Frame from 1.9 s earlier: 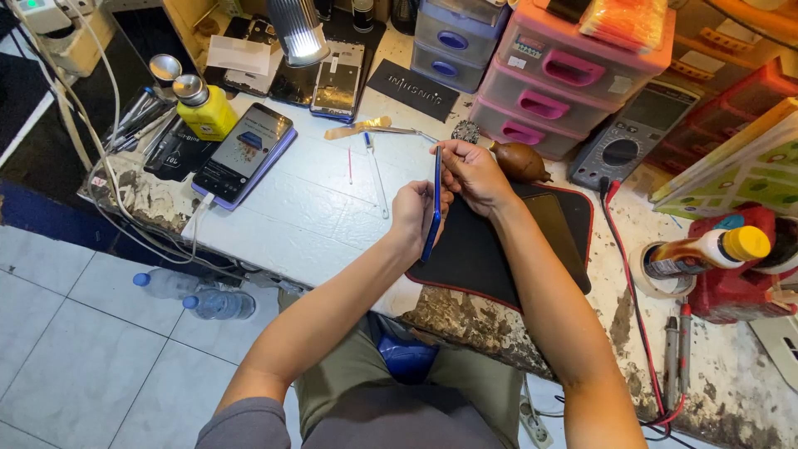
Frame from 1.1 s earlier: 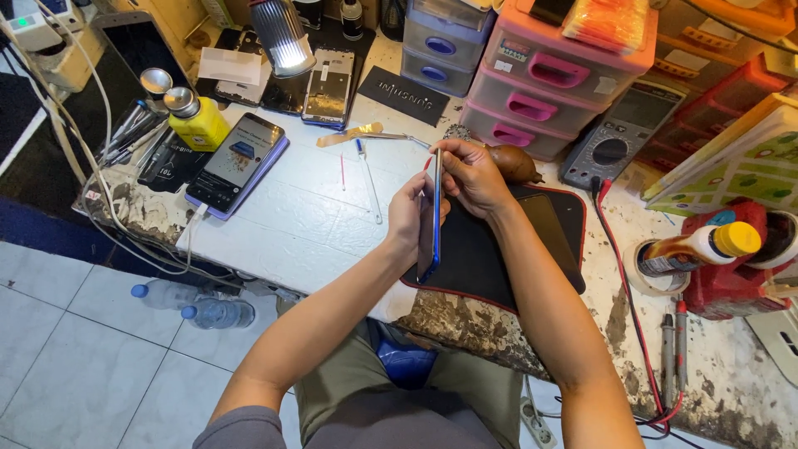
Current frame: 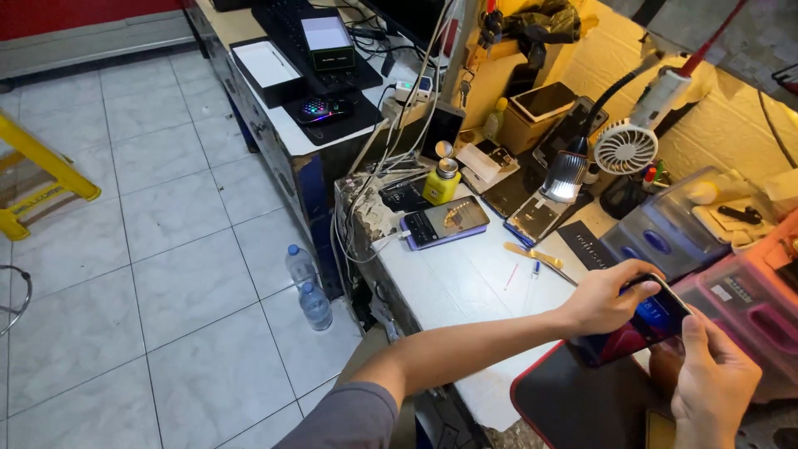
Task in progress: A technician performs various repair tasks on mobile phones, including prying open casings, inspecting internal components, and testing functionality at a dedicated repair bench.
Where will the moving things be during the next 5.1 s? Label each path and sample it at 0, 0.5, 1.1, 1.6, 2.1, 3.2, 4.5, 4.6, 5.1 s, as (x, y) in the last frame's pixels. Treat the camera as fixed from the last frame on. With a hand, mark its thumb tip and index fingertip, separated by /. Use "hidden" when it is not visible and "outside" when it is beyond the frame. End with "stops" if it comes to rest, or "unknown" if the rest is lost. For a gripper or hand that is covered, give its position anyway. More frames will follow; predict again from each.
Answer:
pink and turquoise gradient phone: (630, 322) (617, 328) (612, 331) (625, 326) (638, 328) (646, 344) stops
left hand: (654, 284)/(660, 280) (633, 289)/(650, 288) (627, 281)/(636, 293) (632, 281)/(650, 285) (631, 287)/(654, 285) (647, 314)/(664, 312) (655, 318)/(666, 316) (652, 318)/(664, 316) (649, 308)/(665, 311)
right hand: (691, 316)/(691, 308) (667, 317)/(665, 307) (657, 317)/(657, 308) (663, 315)/(660, 309) (692, 322)/(691, 311) (684, 343)/(677, 333) (675, 345)/(673, 342) (679, 351)/(673, 344) (688, 348)/(674, 334)

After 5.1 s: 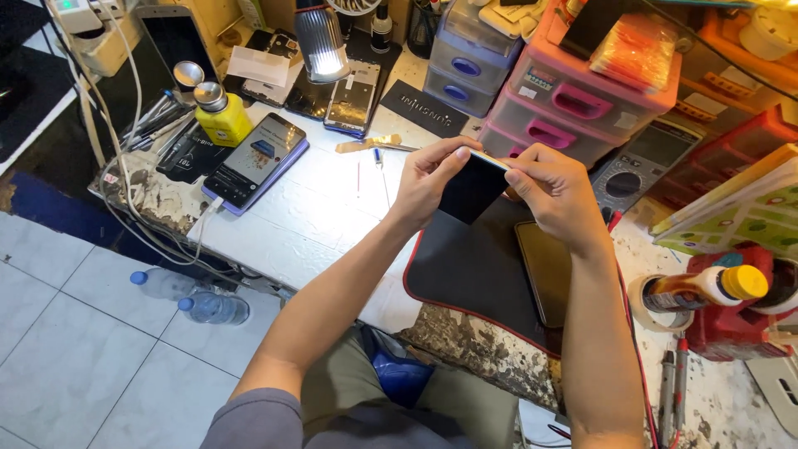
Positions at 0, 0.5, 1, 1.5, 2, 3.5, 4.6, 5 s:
pink and turquoise gradient phone: (474, 187) (475, 184) (478, 169) (478, 180) (483, 206) (485, 202) (486, 196) (507, 208)
left hand: (465, 150)/(478, 145) (460, 150)/(479, 143) (458, 145)/(476, 132) (445, 147)/(468, 142) (448, 143)/(467, 150) (246, 213)/(221, 192) stops
right hand: (506, 170)/(492, 164) (511, 171)/(492, 159) (501, 175)/(488, 181) (479, 217)/(492, 176) (473, 236)/(482, 198) (476, 236)/(487, 183) (487, 222)/(488, 190) (537, 198)/(478, 198)

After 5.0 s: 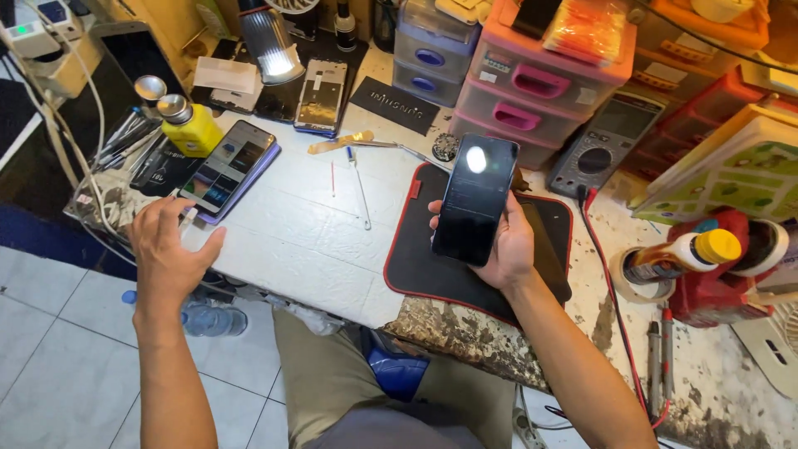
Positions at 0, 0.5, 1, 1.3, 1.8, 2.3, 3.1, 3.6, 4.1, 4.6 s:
pink and turquoise gradient phone: (475, 200) (456, 212) stops
left hand: (220, 233)/(190, 206) (217, 236)/(187, 212) (219, 238)/(184, 205) (219, 238)/(177, 203) (216, 232)/(172, 196) (215, 233)/(195, 211) (215, 229)/(191, 202) (216, 229)/(181, 195) (217, 225)/(176, 182) (221, 217)/(159, 168)
right hand: (503, 187)/(446, 192) (499, 193)/(431, 205) (485, 195)/(430, 203) (481, 195)/(430, 202) (479, 195)/(428, 207) stops

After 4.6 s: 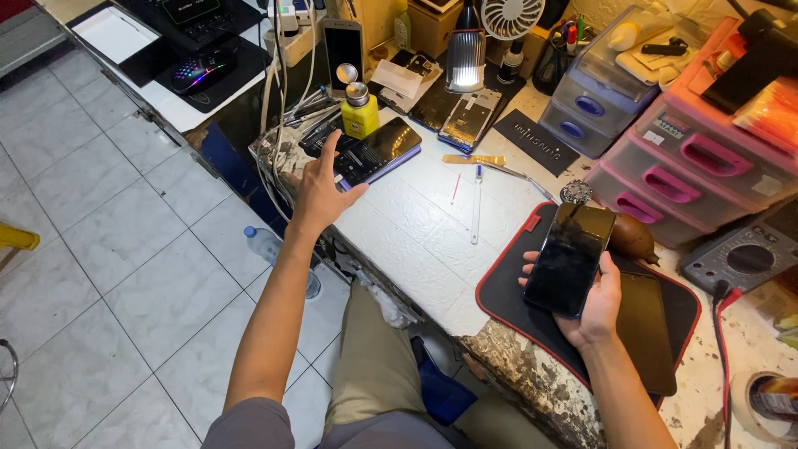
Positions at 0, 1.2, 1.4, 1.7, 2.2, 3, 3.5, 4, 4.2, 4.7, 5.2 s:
pink and turquoise gradient phone: (569, 259) (571, 258) (571, 258) (566, 253) (613, 230) (606, 232) (577, 204) (558, 247) (560, 283) (571, 300) (571, 300)
black phone in dark case: (643, 333) (643, 333) (643, 333) (643, 333) (643, 333) (643, 333) (643, 333) (640, 285) (689, 257) (650, 263) (610, 221)
left hand: (362, 187)/(336, 133) (355, 186)/(322, 132) (355, 186)/(324, 131) (373, 173)/(369, 157) (609, 206)/(619, 224) (589, 217)/(600, 234) (556, 183)/(572, 194) (555, 217)/(551, 235) (572, 261)/(559, 274) (612, 247)/(647, 231) (583, 205)/(600, 177)
right hand: (608, 250)/(544, 242) (607, 249)/(540, 244) (607, 248)/(542, 245) (606, 242)/(538, 240) (597, 260)/(639, 228) (600, 255)/(585, 279) (650, 256)/(646, 281) (616, 317)/(683, 279) (655, 279)/(750, 257) (613, 254)/(706, 241) (586, 279)/(647, 221)

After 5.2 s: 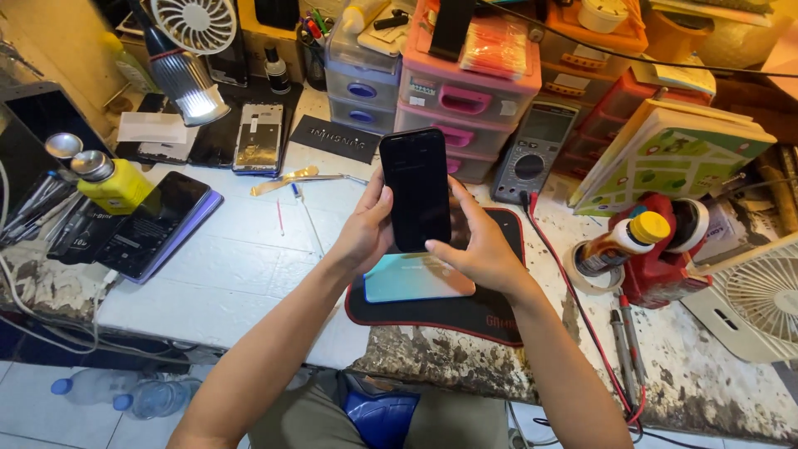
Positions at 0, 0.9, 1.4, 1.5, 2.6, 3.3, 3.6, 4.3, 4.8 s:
pink and turquoise gradient phone: (419, 277) (419, 277) (419, 277) (419, 277) (419, 277) (419, 277) (419, 277) (412, 273) (440, 216)
black phone in dark case: (416, 191) (420, 195) (431, 210) (433, 210) (346, 94) (373, 98) stops
left hand: (388, 187)/(391, 156) (388, 190)/(395, 160) (402, 195)/(412, 167) (405, 197)/(415, 167) (320, 79)/(323, 57) (316, 113)/(304, 106) (313, 112)/(307, 102) (373, 155)/(389, 153) (433, 207)/(432, 146)
right hand: (422, 252)/(442, 178) (435, 218)/(427, 182) (444, 190)/(456, 154) (441, 189)/(457, 156) (495, 193)/(479, 174) (484, 200)/(465, 185) (481, 201)/(463, 187) (414, 307)/(415, 250) (433, 228)/(440, 203)

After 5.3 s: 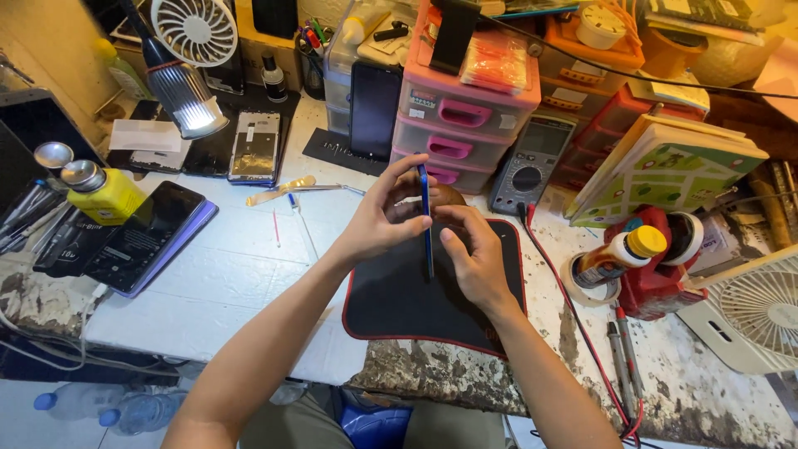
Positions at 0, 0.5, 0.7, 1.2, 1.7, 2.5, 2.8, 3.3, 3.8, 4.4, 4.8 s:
pink and turquoise gradient phone: (426, 221) (451, 209) (451, 216) (449, 190) (408, 209) (416, 247) (416, 259) (408, 258) stops
disassembled phone with blue back: (256, 147) (256, 147) (256, 147) (256, 147) (256, 147) (256, 147) (256, 147) (256, 147) (256, 142) (231, 152) (277, 136)
left hand: (434, 225)/(427, 156) (452, 233)/(441, 176) (457, 235)/(439, 186) (450, 226)/(472, 207) (387, 178)/(385, 139) (395, 194)/(390, 228) (399, 196)/(388, 226) (338, 154)/(326, 176) (281, 166)/(239, 144) (225, 119)/(221, 122) (238, 141)/(275, 144)
right hand: (442, 228)/(436, 208) (473, 230)/(464, 207) (469, 238)/(465, 214) (468, 222)/(465, 214) (420, 242)/(419, 218) (412, 281)/(429, 224) (418, 288)/(428, 221) (411, 286)/(418, 234) (408, 284)/(417, 232) (411, 286)/(419, 238) (407, 288)/(417, 241)

